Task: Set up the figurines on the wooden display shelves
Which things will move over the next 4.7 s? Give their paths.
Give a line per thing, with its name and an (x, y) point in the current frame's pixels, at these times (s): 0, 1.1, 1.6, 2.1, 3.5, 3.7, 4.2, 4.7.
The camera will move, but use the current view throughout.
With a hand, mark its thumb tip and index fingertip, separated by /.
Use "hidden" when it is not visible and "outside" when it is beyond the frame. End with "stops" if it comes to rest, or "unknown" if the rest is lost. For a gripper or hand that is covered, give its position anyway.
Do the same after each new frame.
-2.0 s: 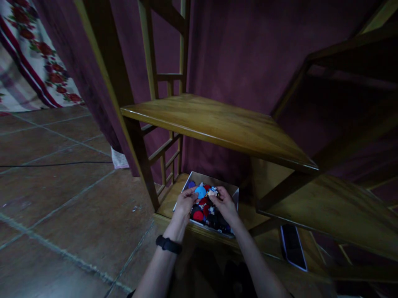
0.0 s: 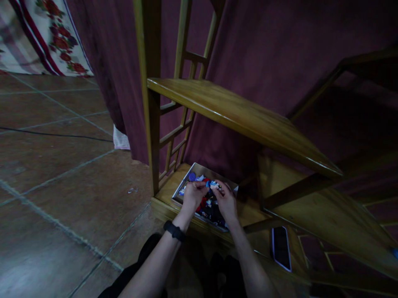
round blue figurine base: (208, 185) (209, 186) (210, 186) (212, 187) (212, 194) (212, 192) (213, 191) (216, 187)
right hand: (215, 189)/(215, 181) (216, 190)/(215, 182) (216, 191)/(215, 183) (216, 190)/(215, 182) (216, 190)/(212, 189) (218, 189)/(214, 184) stops

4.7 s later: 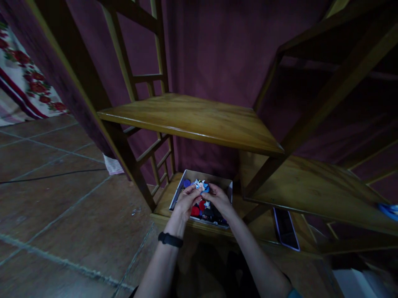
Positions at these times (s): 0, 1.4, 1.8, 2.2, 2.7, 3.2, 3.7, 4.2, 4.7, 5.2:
left hand: (203, 190)/(201, 187) (204, 191)/(201, 187) (204, 193)/(202, 191) (205, 193)/(203, 185) (204, 199)/(203, 187) (202, 201)/(206, 187) (202, 202)/(206, 192) (204, 197)/(200, 189) (199, 190)/(199, 190) (202, 192)/(198, 187)
right hand: (203, 194)/(202, 185) (206, 190)/(204, 186) (204, 192)/(202, 188) (206, 190)/(205, 185) (207, 195)/(208, 191) (209, 196)/(211, 192) (208, 198)/(208, 192) (207, 195)/(206, 188) stops

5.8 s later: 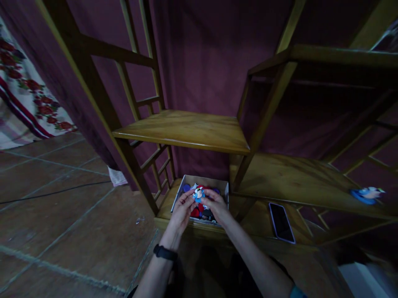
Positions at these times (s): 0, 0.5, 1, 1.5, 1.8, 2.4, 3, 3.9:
small white and blue figurine: (199, 192) (210, 215) (275, 281) outside outside outside (327, 214) (314, 201)
round blue figurine base: (199, 198) (210, 227) outside outside outside outside (331, 230) (307, 207)
left hand: (196, 198)/(194, 191) (203, 225)/(201, 221) (265, 292)/(254, 274) outside outside outside/(328, 284) (323, 228)/(313, 216) (313, 211)/(289, 193)
right hand: (202, 199)/(201, 192) (212, 231)/(214, 218) outside/(278, 282) outside outside outside/(339, 294) (367, 231)/(326, 215) (322, 215)/(309, 197)

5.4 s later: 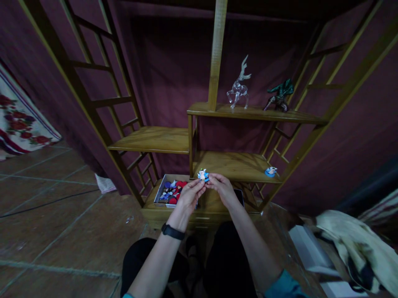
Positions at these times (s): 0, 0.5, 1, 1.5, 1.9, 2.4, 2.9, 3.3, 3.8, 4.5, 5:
small white and blue figurine: (203, 175) (203, 176) (205, 177) (208, 178) (207, 179) (209, 183) (205, 183) (199, 183) (203, 183) (201, 182) (205, 177)
round blue figurine base: (205, 180) (205, 181) (204, 182) (204, 181) (203, 182) (205, 185) (199, 184) (198, 188) (203, 188) (202, 188) (204, 183)
left hand: (205, 183)/(204, 179) (201, 181)/(205, 182) (209, 186)/(203, 180) (205, 186)/(201, 178) (205, 188)/(200, 178) (202, 192)/(205, 180) (200, 190)/(196, 180) (194, 186)/(193, 181) (203, 190)/(201, 182) (201, 190)/(201, 184) (206, 185)/(204, 178)
right hand: (211, 178)/(207, 176) (209, 181)/(207, 178) (210, 181)/(208, 175) (211, 183)/(209, 178) (212, 182)/(208, 175) (212, 185)/(207, 177) (206, 188)/(203, 175) (205, 185)/(202, 181) (206, 183)/(205, 184) (208, 184)/(205, 182) (210, 181)/(205, 178)

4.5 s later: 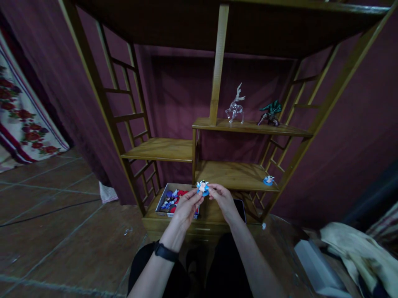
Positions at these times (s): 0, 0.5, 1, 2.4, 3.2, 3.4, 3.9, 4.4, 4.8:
small white and blue figurine: (203, 187) (207, 182) (206, 179) (204, 194) (191, 200) (190, 205) (188, 214) (187, 211) (189, 211)
round blue figurine base: (204, 192) (206, 188) (205, 182) (202, 201) (193, 206) (193, 210) (191, 219) stops
left hand: (204, 194)/(203, 189) (208, 190)/(206, 184) (209, 185)/(206, 180) (202, 207)/(204, 192) (189, 209)/(189, 206) (189, 213)/(187, 210) (188, 220)/(184, 216) (185, 217)/(187, 216) (186, 215)/(189, 215)
right hand: (209, 189)/(206, 187) (211, 186)/(207, 184) (209, 182)/(208, 179) (206, 200)/(205, 195) (197, 208)/(196, 204) (197, 211)/(196, 206) (192, 223)/(194, 210) (193, 221)/(193, 215) (197, 218)/(195, 215)

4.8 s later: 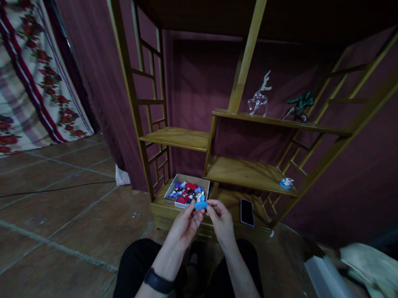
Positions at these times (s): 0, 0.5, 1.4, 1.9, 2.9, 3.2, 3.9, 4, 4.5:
small white and blue figurine: (200, 199) (205, 198) (215, 189) (216, 189) (219, 193) (219, 193) (220, 196) (221, 196) (227, 209)
round blue figurine base: (201, 205) (207, 205) (215, 195) (215, 194) (216, 196) (218, 198) (220, 203) (221, 203) (227, 218)
left hand: (196, 203)/(199, 203) (205, 204)/(202, 200) (213, 195)/(210, 188) (216, 198)/(210, 191) (218, 201)/(213, 191) (218, 200)/(215, 192) (220, 204)/(217, 198) (223, 208)/(219, 201) (223, 216)/(226, 216)
right hand: (208, 207)/(206, 203) (213, 203)/(209, 198) (220, 194)/(217, 189) (219, 197)/(218, 188) (221, 199)/(219, 189) (223, 198)/(219, 190) (224, 205)/(221, 196) (224, 208)/(222, 199) (237, 223)/(230, 210)

